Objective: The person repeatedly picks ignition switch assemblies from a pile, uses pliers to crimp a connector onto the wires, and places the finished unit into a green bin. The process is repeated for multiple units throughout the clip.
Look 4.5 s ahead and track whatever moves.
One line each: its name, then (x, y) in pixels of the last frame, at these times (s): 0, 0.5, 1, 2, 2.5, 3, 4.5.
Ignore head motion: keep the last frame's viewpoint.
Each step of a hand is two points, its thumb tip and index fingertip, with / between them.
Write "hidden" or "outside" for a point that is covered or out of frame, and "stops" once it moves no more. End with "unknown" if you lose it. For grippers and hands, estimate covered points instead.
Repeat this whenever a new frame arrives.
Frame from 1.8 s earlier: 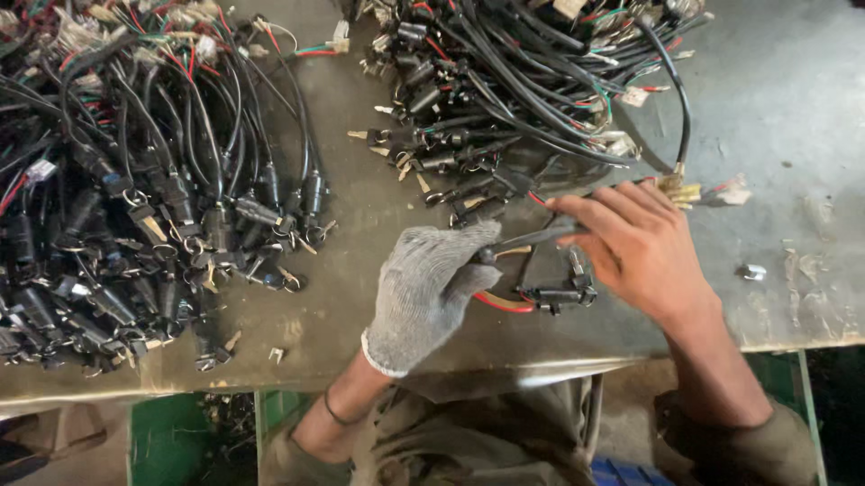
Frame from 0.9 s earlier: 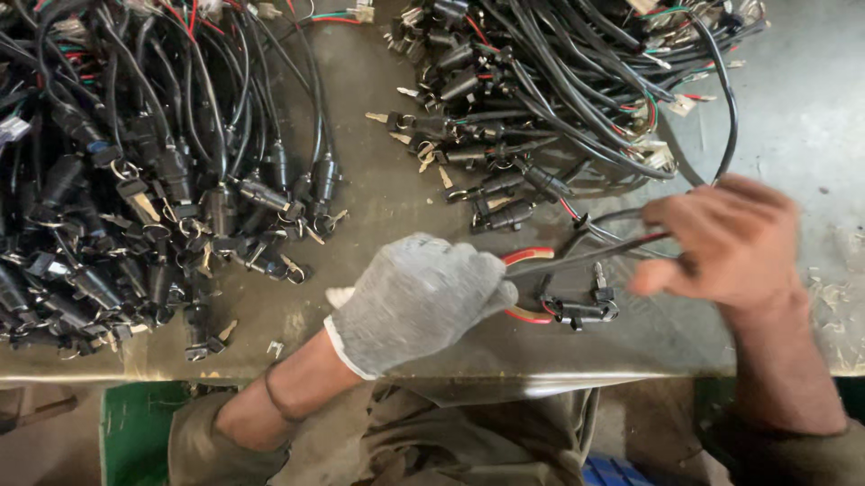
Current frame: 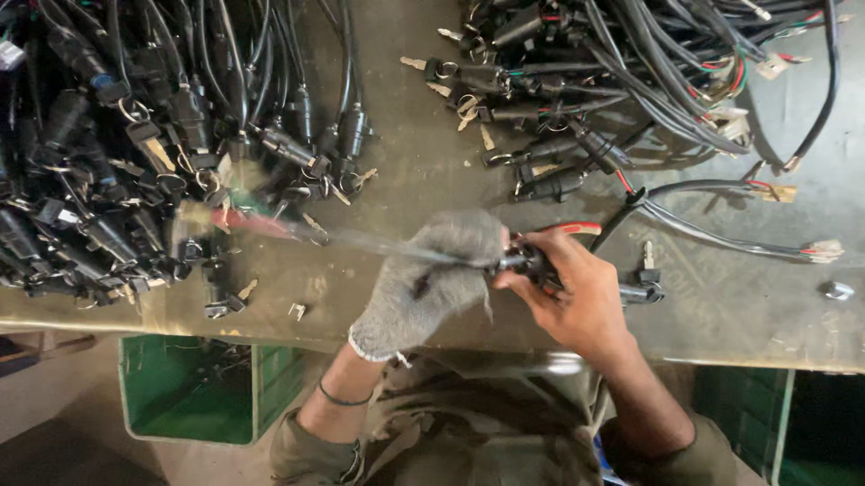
red and yellow pliers: (568, 229) (568, 229) (568, 229) (568, 229) (568, 229) (568, 229) (533, 288)
black ignition switch with cable: (514, 261) (510, 264) (512, 258) (518, 261) (538, 250) (520, 311) (502, 296)
left hand: (486, 292)/(484, 263) (519, 282)/(489, 259) (501, 276)/(467, 217) (508, 275)/(498, 238) (526, 278)/(508, 243) (511, 341)/(529, 300) (480, 304)/(496, 264)
right hand: (499, 274)/(518, 235) (534, 277)/(524, 236) (520, 274)/(522, 235) (516, 277)/(513, 241) (533, 263)/(522, 265) (518, 313)/(490, 288) (507, 285)/(511, 251)

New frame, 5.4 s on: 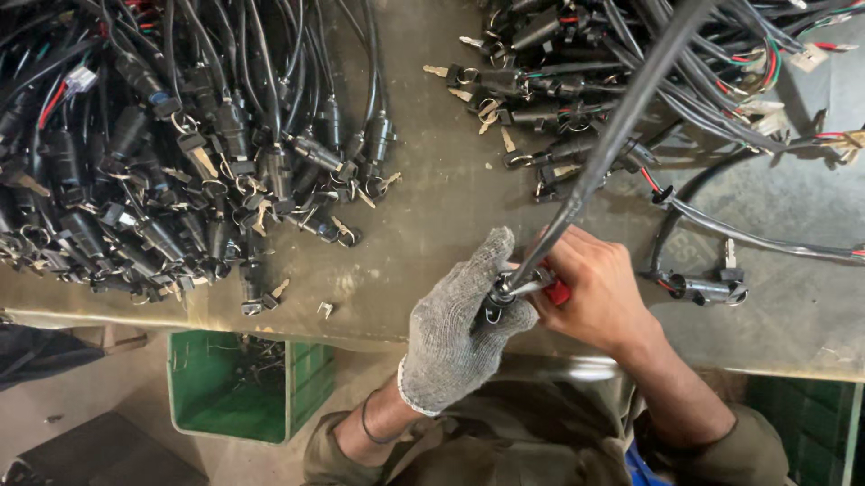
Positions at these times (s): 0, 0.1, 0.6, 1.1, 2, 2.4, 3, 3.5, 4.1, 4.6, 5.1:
red and yellow pliers: (549, 283) (554, 284) (558, 283) (553, 280) (530, 264) (585, 264) stops
black ignition switch with cable: (503, 288) (505, 288) (516, 280) (514, 271) (457, 275) (358, 214) (184, 106) (184, 106) (184, 106) (184, 106) hidden
black ignition switch with cable: (630, 153) (630, 153) (630, 153) (630, 153) (630, 153) (643, 154) (522, 236) (523, 273) (541, 277) (480, 259) (551, 272)
left hand: (531, 313)/(501, 237) (526, 308)/(499, 239) (497, 299)/(500, 237) (509, 288)/(501, 222) (474, 286)/(451, 235) (456, 222)/(425, 166) (485, 201)/(512, 211) (541, 306)/(546, 237) (530, 332)/(543, 245) (467, 265)/(490, 275) (526, 295)/(518, 262)
right hand: (515, 275)/(536, 258) (522, 279)/(538, 263) (539, 285)/(559, 270) (536, 288)/(555, 268) (508, 282)/(541, 241) (654, 169)/(678, 173) (622, 287)/(631, 260) (632, 288)/(627, 258) (593, 306)/(576, 282) (720, 270)/(795, 202) (560, 286)/(555, 254)

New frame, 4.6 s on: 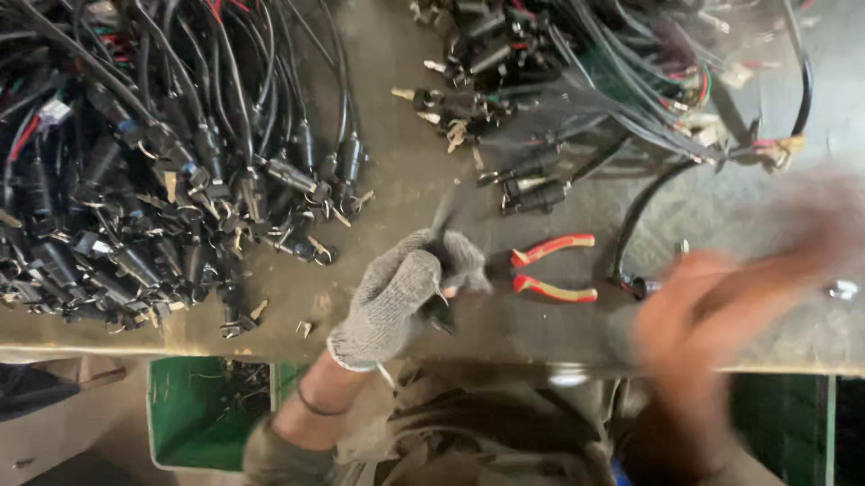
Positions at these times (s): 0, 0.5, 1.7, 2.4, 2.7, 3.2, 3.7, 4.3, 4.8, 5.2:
red and yellow pliers: (530, 269) (530, 269) (530, 269) (530, 269) (530, 269) (551, 255) (537, 289) (534, 288) (547, 296) (530, 295)
black ignition switch with cable: (439, 270) (512, 280) (522, 270) (522, 324) (512, 276) (458, 270) (490, 296) (486, 296) (515, 288) (494, 289)
left hand: (426, 276)/(451, 285) (491, 303)/(482, 272) (506, 290)/(495, 247) (501, 356)/(511, 328) (497, 292)/(511, 262) (438, 290)/(459, 267) (474, 296)/(488, 246) (509, 316)/(487, 243) (494, 305)/(499, 261) (497, 322)/(486, 249)
right hand: (658, 270)/(716, 205) (525, 294)/(518, 263) (524, 281)/(513, 265) (516, 349)/(490, 332) (530, 274)/(538, 247) (535, 278)/(555, 249) (527, 296)/(530, 263) (517, 296)/(518, 265) (535, 304)/(550, 288) (511, 294)/(537, 280)

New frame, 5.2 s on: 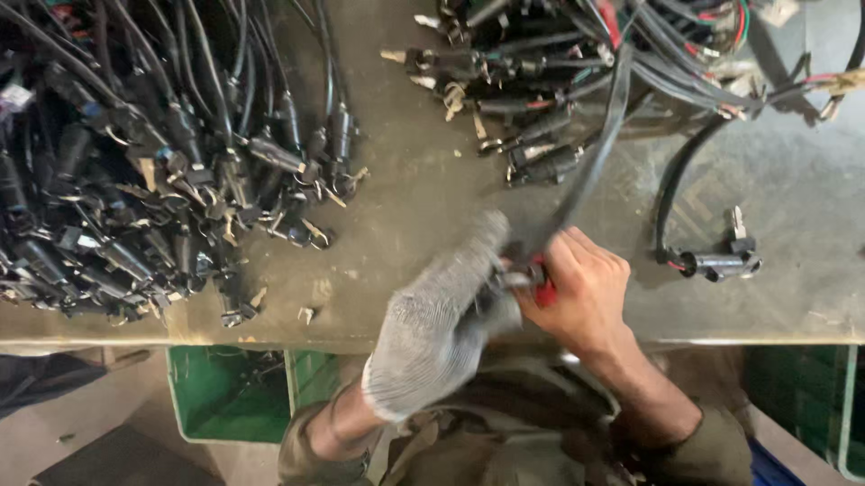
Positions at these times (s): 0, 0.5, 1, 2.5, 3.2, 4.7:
red and yellow pliers: (538, 279) (522, 266) (559, 262) (531, 232) (559, 202) (559, 202)
black ignition switch with cable: (497, 277) (486, 262) (198, 186) hidden hidden hidden
black ignition switch with cable: (549, 165) (549, 165) (549, 165) (404, 263) hidden hidden
black ignition switch with cable: hidden hidden hidden hidden (573, 240) (478, 278)
left hand: (501, 312)/(487, 233) (487, 288)/(467, 219) (470, 256)/(448, 193) (417, 272)/(377, 216) (545, 275)/(553, 206) (466, 276)/(475, 259)
right hand: (517, 274)/(546, 259) (505, 279)/(529, 248) (615, 173)/(597, 139) (510, 260)/(539, 211) (646, 229)/(609, 205) (507, 288)/(507, 272)

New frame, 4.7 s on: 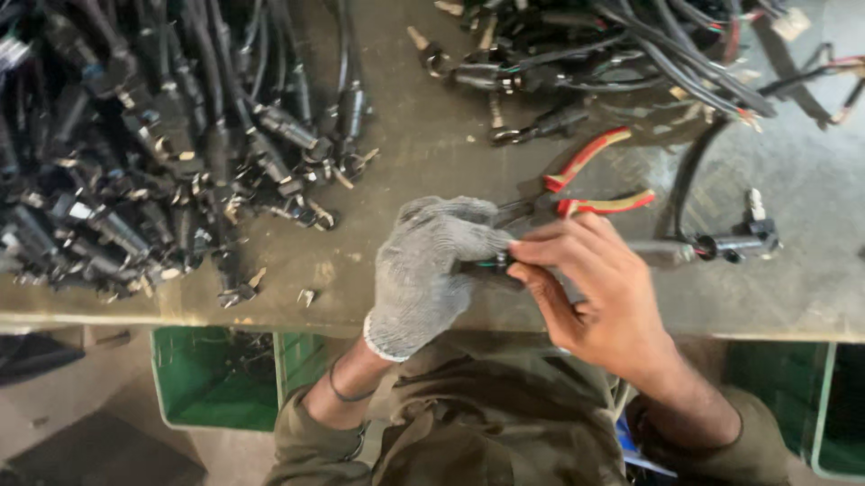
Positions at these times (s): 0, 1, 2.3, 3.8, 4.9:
black ignition switch with cable: (495, 259) (631, 289) (520, 257) (551, 252) (548, 241)
left hand: (481, 258)/(493, 239) (515, 334)/(503, 310) (512, 274)/(495, 258) (541, 266)/(527, 228) (545, 269)/(552, 219)
right hand: (523, 270)/(526, 253) (731, 328)/(802, 224) (522, 264)/(524, 227) (547, 265)/(548, 226) (566, 242)/(548, 214)

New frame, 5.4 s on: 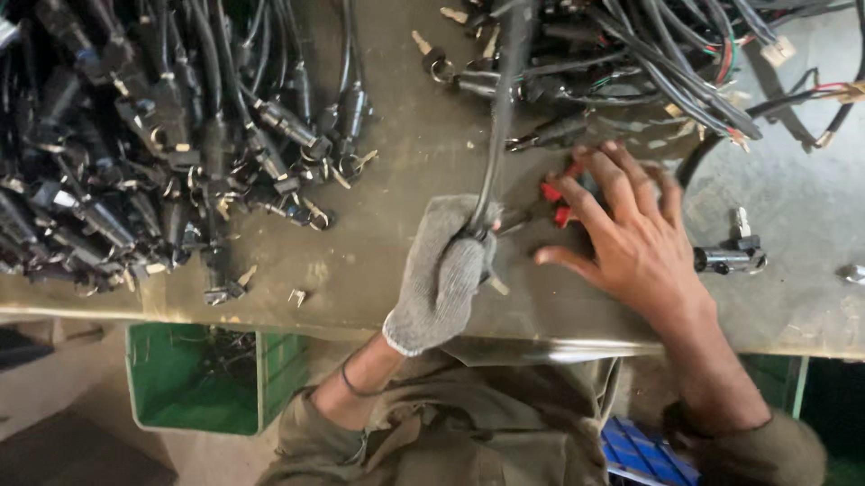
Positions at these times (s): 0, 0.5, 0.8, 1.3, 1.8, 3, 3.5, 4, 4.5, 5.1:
red and yellow pliers: (554, 203) (579, 254) (569, 262) (562, 264) (581, 282) (597, 222) (626, 204) stops
black ignition switch with cable: (477, 232) (519, 268) (520, 271) (510, 272) (539, 272) (280, 200) (261, 104) stops
black ignition switch with cable: (478, 84) (478, 84) (478, 84) (478, 84) (478, 84) (478, 84) (556, 117) (575, 241) (533, 250) (524, 278)
left hand: (474, 244)/(480, 211) (510, 278)/(534, 236) (520, 274)/(535, 237) (534, 298)/(522, 217) (510, 288)/(533, 243) (344, 209)/(292, 141) (559, 215)/(566, 125) (564, 271)/(606, 208) (502, 251)/(541, 204) (481, 307)/(524, 257)
right hand: (544, 257)/(572, 182) (560, 261)/(557, 228) (532, 252)/(561, 240) (549, 273)/(548, 238) (556, 279)/(578, 262) (548, 237)/(596, 170) (662, 156)/(653, 145) (632, 254)/(644, 237) (568, 262)/(570, 241) (533, 302)/(539, 276)

